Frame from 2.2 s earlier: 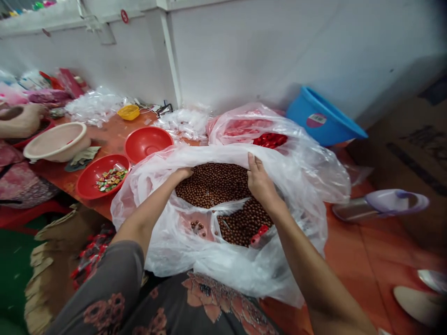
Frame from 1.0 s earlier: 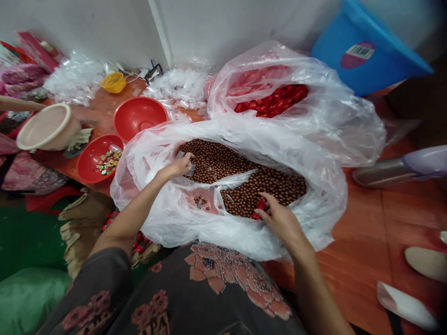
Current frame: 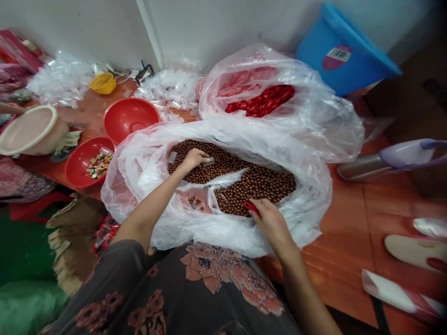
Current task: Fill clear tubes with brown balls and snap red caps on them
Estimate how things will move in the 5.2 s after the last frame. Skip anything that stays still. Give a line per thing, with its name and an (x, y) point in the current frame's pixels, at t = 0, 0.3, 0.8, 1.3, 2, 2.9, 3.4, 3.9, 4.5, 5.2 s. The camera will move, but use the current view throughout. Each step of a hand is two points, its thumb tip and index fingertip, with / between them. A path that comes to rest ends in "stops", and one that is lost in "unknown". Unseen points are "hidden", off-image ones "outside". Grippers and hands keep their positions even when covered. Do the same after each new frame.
clear plastic tube: (208, 160) (225, 160) (227, 172) (225, 165) (231, 176) (227, 192) (227, 206) (226, 206) (223, 202) (216, 209)
red cap: (252, 207) (251, 201) (253, 187) (253, 191) (252, 182) (234, 187) (226, 198) (227, 201) (225, 197) (213, 201)
left hand: (211, 162)/(211, 159) (226, 165)/(229, 159) (226, 179)/(230, 169) (223, 168)/(227, 165) (228, 180)/(229, 170) (232, 196)/(232, 186) (223, 184)/(234, 187) (220, 185)/(232, 184) (218, 182)/(232, 183) (218, 188)/(229, 195)
right hand: (251, 209)/(247, 201) (253, 205)/(248, 197) (256, 192)/(255, 178) (254, 194)/(253, 182) (254, 187)/(254, 172) (227, 202)/(237, 177) (221, 208)/(224, 190) (221, 213)/(222, 190) (232, 198)/(234, 184) (206, 218)/(212, 197)

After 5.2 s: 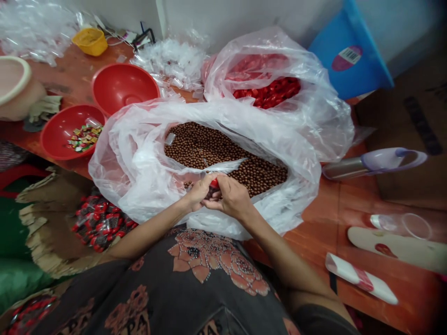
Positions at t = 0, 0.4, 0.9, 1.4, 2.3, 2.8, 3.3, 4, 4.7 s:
clear plastic tube: (214, 193) (106, 174) hidden hidden hidden hidden hidden hidden hidden
red cap: (214, 183) (104, 163) hidden hidden hidden hidden hidden hidden hidden
clear plastic tube: (170, 139) (170, 139) (170, 139) (171, 140) (224, 148) (228, 157) (231, 177) (225, 178) (221, 188)
red cap: hidden hidden hidden (285, 96) (251, 177) (252, 171) (246, 166) (233, 174) (224, 177)
left hand: (219, 172)/(228, 180) (103, 156)/(118, 161) (151, 144)/(160, 147) (176, 144)/(175, 142) (225, 154)/(228, 148) (228, 162)/(230, 152) (231, 183)/(236, 172) (228, 182)/(234, 172) (223, 163)/(228, 167)
right hand: (204, 200)/(211, 181) (253, 116)/(256, 102) (255, 112)/(253, 109) (274, 97)/(283, 88) (255, 170)/(249, 165) (256, 165)/(253, 159) (254, 167)/(262, 166) (234, 189)/(234, 175) (214, 196)/(222, 167)

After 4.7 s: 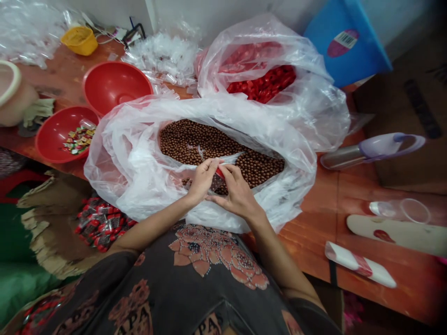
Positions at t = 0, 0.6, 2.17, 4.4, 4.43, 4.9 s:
handful of clear plastic tubes: hidden hidden hidden (179, 112) (180, 118) (190, 145)
left hand: (218, 158)/(224, 162) (214, 158)/(226, 161) (63, 178)/(71, 182) (181, 89)/(184, 93) (183, 96)/(186, 100) (185, 114)/(187, 93)
right hand: (211, 192)/(217, 163) (215, 190)/(221, 169) (215, 175)/(205, 160) (174, 120)/(171, 82) (175, 127)/(172, 90) (218, 144)/(220, 120)

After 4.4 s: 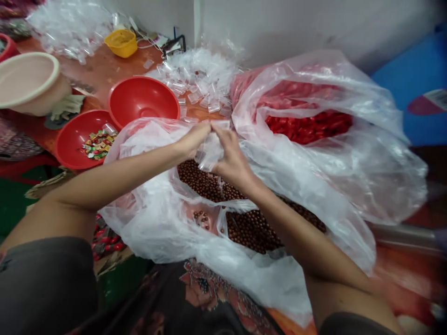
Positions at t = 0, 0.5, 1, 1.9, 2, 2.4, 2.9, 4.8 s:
large white plastic bag of brown balls: (234, 214) (234, 214) (204, 207) (189, 289) (196, 300) (218, 236) (221, 232) (251, 246)
handful of clear plastic tubes: (210, 151) (208, 184) stops
left hand: (218, 125)/(220, 130) (212, 140)/(220, 117) (240, 290)/(239, 263) outside outside outside (248, 289)/(249, 288) (235, 191)/(241, 181)
right hand: (201, 160)/(209, 121) (247, 190)/(255, 161) (302, 286)/(295, 235) outside/(445, 228) outside (399, 326)/(375, 313) (292, 234)/(279, 209) (263, 203)/(265, 198)

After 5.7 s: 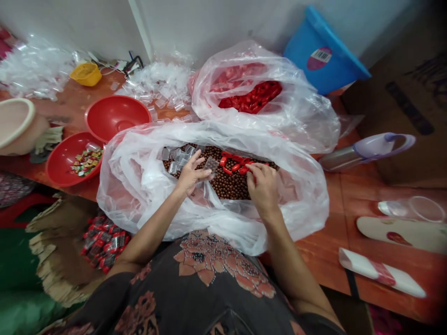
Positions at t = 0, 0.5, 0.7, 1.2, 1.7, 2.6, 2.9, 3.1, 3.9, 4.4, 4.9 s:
clear plastic tube: (210, 167) (208, 171) (208, 170) (213, 175) (216, 181) (215, 189) (214, 192) (217, 193) (218, 193) (221, 193) (221, 196)
red cap: hidden (224, 163) (228, 161) (234, 165) (234, 170) (233, 174) (229, 175) (227, 173) (220, 188) (224, 188) (222, 185)
left hand: (211, 171)/(202, 150) (211, 176)/(208, 164) (211, 173)/(207, 163) (209, 171)/(213, 167) (215, 185)/(216, 173) (214, 193)/(217, 182) (209, 185)/(217, 185) (216, 196)/(220, 187) (217, 196)/(220, 185) (223, 198)/(226, 186) (219, 188)/(222, 181)
right hand: (250, 172)/(244, 165) (224, 171)/(221, 164) (229, 169)/(227, 157) (234, 171)/(234, 164) (237, 176)/(234, 175) (233, 181)/(231, 171) (227, 184)/(226, 174) (226, 182)/(223, 172) (228, 195)/(218, 185) (232, 192)/(228, 184) (215, 205)/(222, 182)

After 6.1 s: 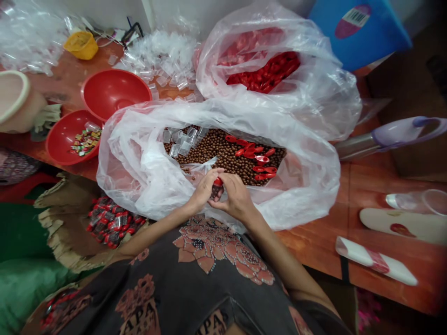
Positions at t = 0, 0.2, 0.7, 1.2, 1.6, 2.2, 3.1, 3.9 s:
clear plastic tube: (217, 192) (212, 195) (202, 191) stops
red cap: (218, 182) (215, 186) (205, 185) stops
clear plastic tube: hidden hidden (194, 143) (207, 149) (219, 146) (226, 144) (225, 144) (223, 161)
red cap: hidden hidden hidden (231, 139) (263, 139) (258, 158) (258, 159) (242, 150)
left hand: (217, 174)/(225, 170) (215, 176)/(224, 175) (191, 153)/(196, 140) (208, 146)/(206, 140) (222, 145)/(216, 143) (224, 151)/(223, 143) (227, 150)/(226, 145) (222, 169)/(222, 163)
right hand: (211, 197)/(215, 174) (207, 201)/(213, 178) (209, 199)/(209, 181) (236, 144)/(233, 136) (261, 145)/(257, 140) (259, 156)/(255, 145) (260, 161)/(256, 155) (241, 157)/(240, 143)

